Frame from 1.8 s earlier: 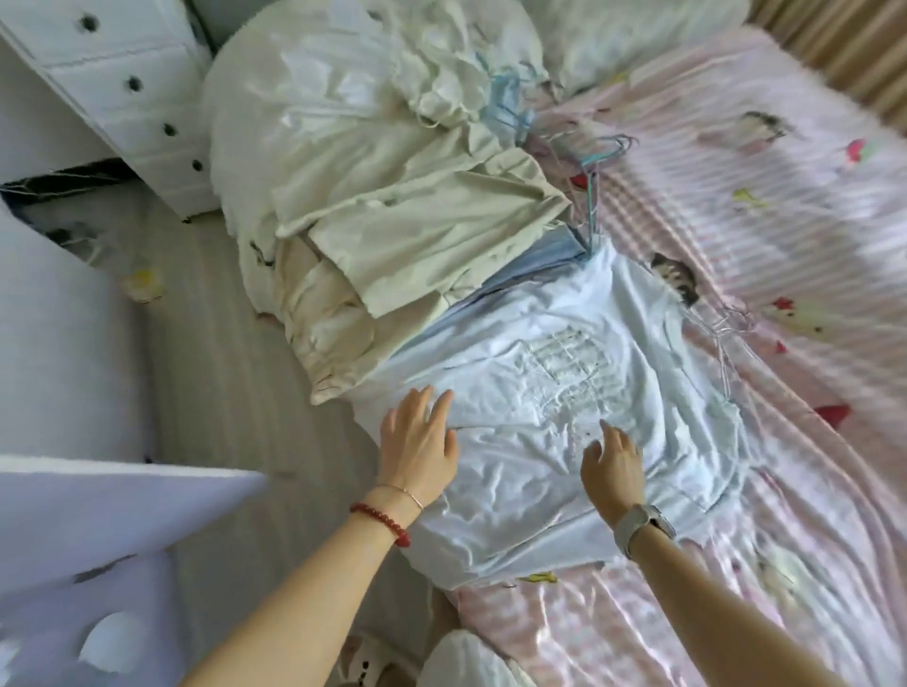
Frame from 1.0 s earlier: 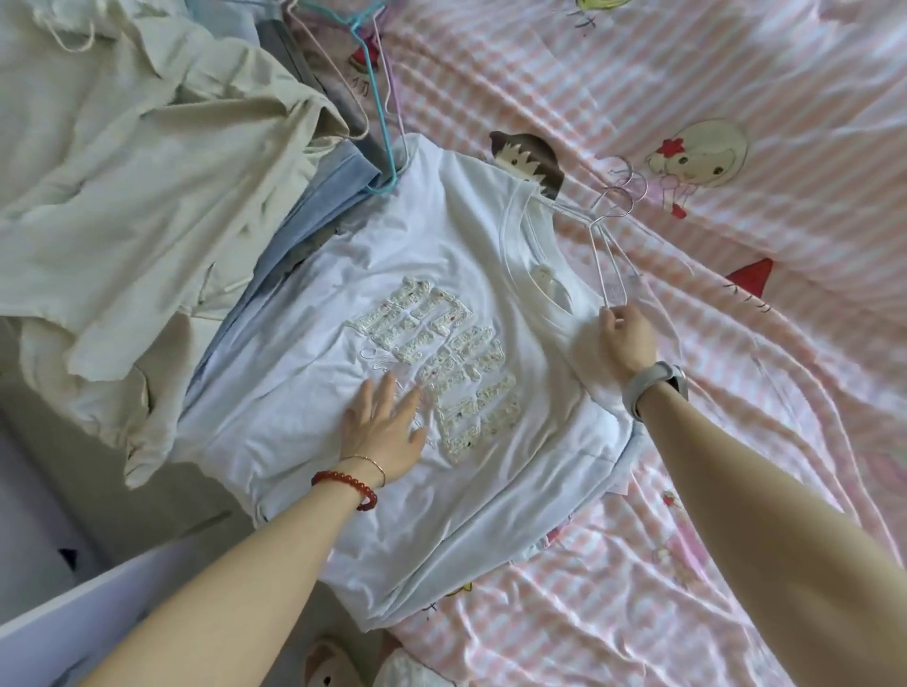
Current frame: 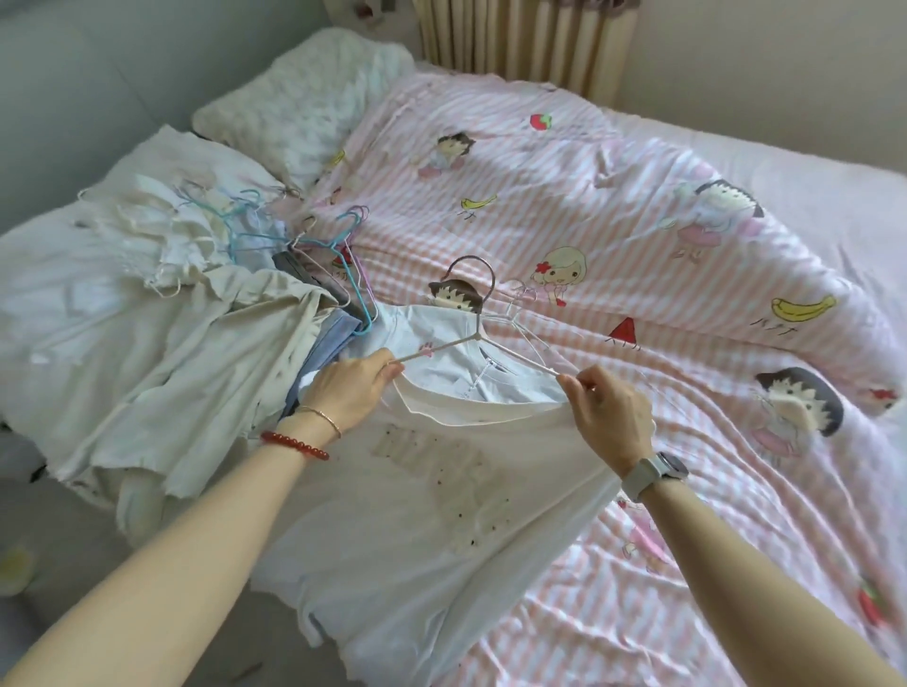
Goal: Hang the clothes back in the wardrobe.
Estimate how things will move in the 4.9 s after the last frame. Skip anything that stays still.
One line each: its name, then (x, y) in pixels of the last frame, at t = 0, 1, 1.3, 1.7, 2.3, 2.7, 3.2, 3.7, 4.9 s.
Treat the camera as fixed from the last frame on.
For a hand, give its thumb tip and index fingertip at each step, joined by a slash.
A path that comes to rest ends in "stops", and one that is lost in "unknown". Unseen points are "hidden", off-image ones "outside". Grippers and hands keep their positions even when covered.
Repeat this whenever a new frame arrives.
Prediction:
white embellished shirt on hanger: (432, 510) outside outside hidden hidden hidden hidden hidden hidden
white paw-print T-shirt on hanger: hidden outside outside outside outside outside outside outside (420, 442)
right hand: (560, 374)/(577, 390) outside unknown

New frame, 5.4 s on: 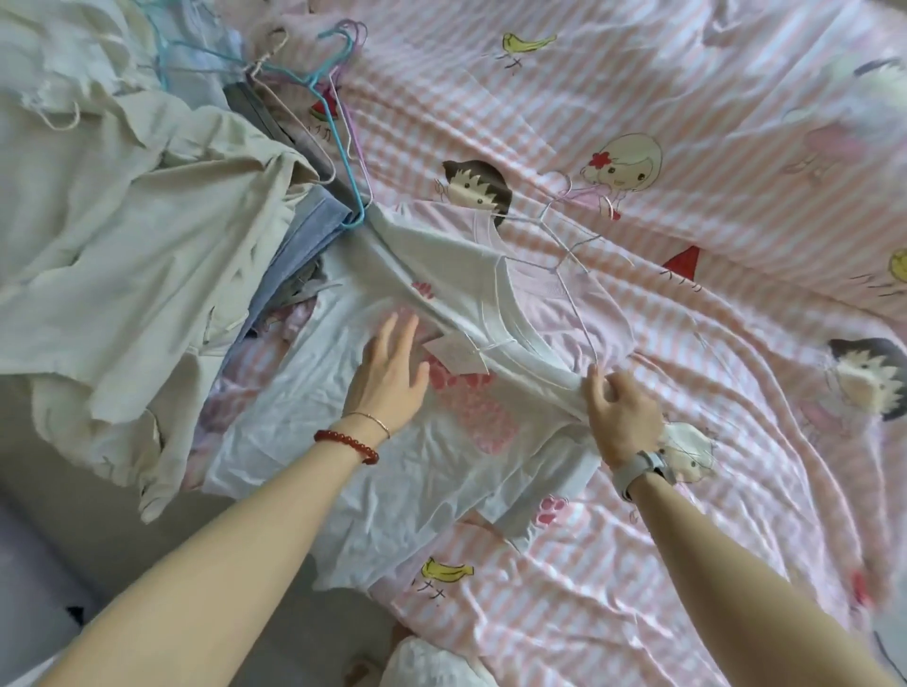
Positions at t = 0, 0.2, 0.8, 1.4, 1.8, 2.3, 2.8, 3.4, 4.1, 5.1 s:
white paw-print T-shirt on hanger: (418, 425) (428, 455) (343, 617) outside hidden hidden hidden hidden hidden hidden
pink printed T-shirt on hanger: (553, 305) (553, 305) (553, 305) (553, 305) (553, 305) (553, 305) (553, 305) (553, 305) (553, 305) (424, 392)
left hand: (422, 358)/(410, 309) (431, 314)/(425, 246) (132, 509)/(148, 512) unknown
right hand: (594, 363)/(607, 404) (586, 397)/(611, 446) (445, 428)/(458, 410) outside unknown

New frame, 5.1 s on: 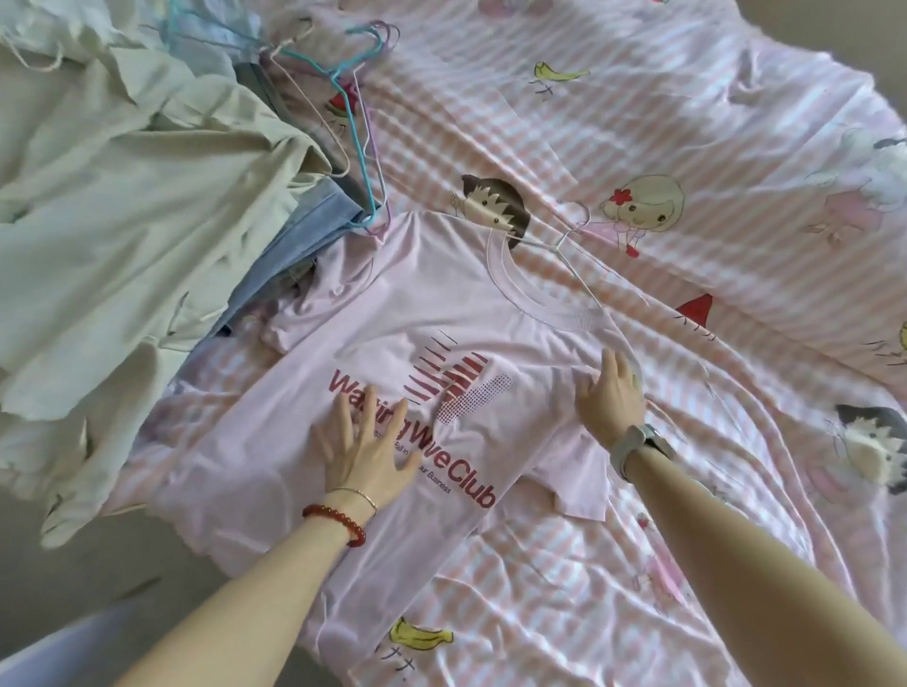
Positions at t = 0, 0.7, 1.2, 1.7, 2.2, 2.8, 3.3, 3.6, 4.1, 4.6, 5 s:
pink printed T-shirt on hanger: (418, 418) (414, 445) (404, 495) outside outside hidden hidden hidden hidden hidden hidden
left hand: (417, 445)/(402, 394) (417, 376)/(402, 314) (328, 397)/(304, 422) outside unknown
right hand: (588, 377)/(602, 348) (629, 381)/(629, 407) (585, 388)/(592, 394) outside/(33, 622) unknown

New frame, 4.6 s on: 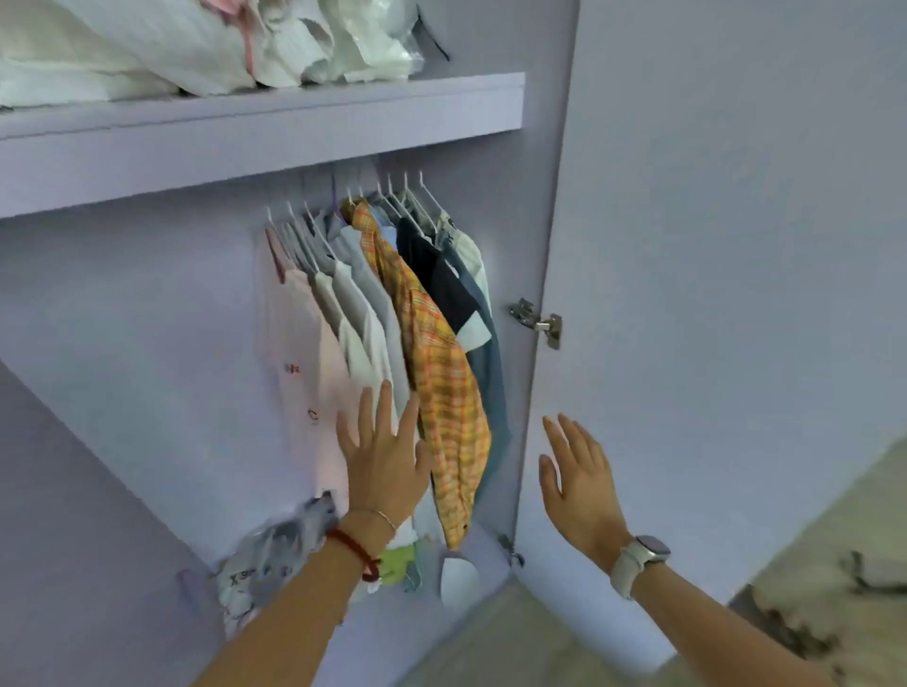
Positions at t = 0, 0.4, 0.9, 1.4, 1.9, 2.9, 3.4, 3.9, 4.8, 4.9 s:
left hand: (420, 439)/(414, 392) (838, 629)/(846, 588) outside outside outside outside outside outside (735, 627)/(724, 626) (644, 597)/(636, 596)
right hand: (545, 455)/(548, 416) outside outside outside outside outside outside outside outside (886, 610)/(872, 611)

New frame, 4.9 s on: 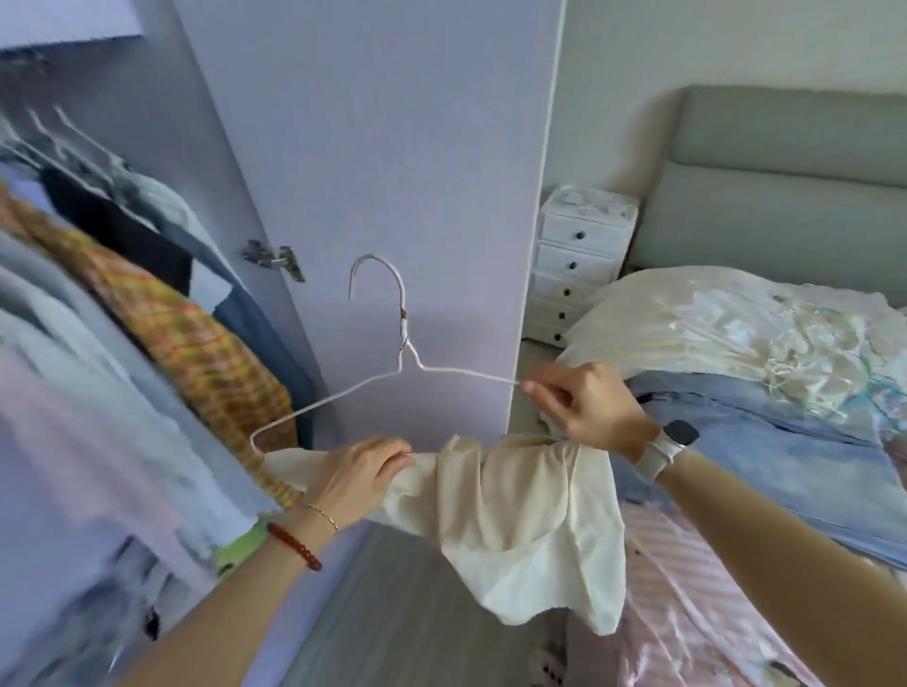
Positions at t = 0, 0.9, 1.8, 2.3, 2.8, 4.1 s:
beige trousers on hanger: (489, 517) outside outside outside stops
left hand: (405, 455)/(404, 458) outside outside outside (418, 423)/(411, 388) (775, 496)/(778, 469)
right hand: (524, 381)/(524, 388) outside outside outside (515, 405)/(513, 375) outside

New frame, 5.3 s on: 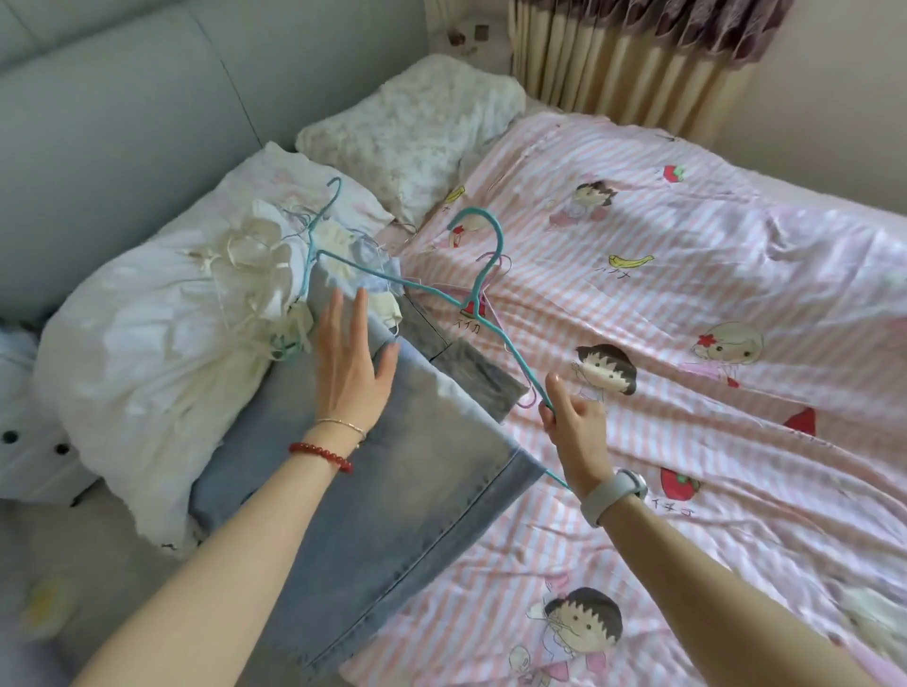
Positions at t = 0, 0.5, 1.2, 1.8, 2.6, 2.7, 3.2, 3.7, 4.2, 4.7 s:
blue jeans on teal hanger: (383, 475) (506, 570) hidden hidden hidden hidden hidden hidden hidden hidden
left hand: (390, 340)/(355, 289) (486, 324)/(458, 335) unknown
right hand: (545, 373)/(551, 420) (717, 371)/(738, 427) unknown

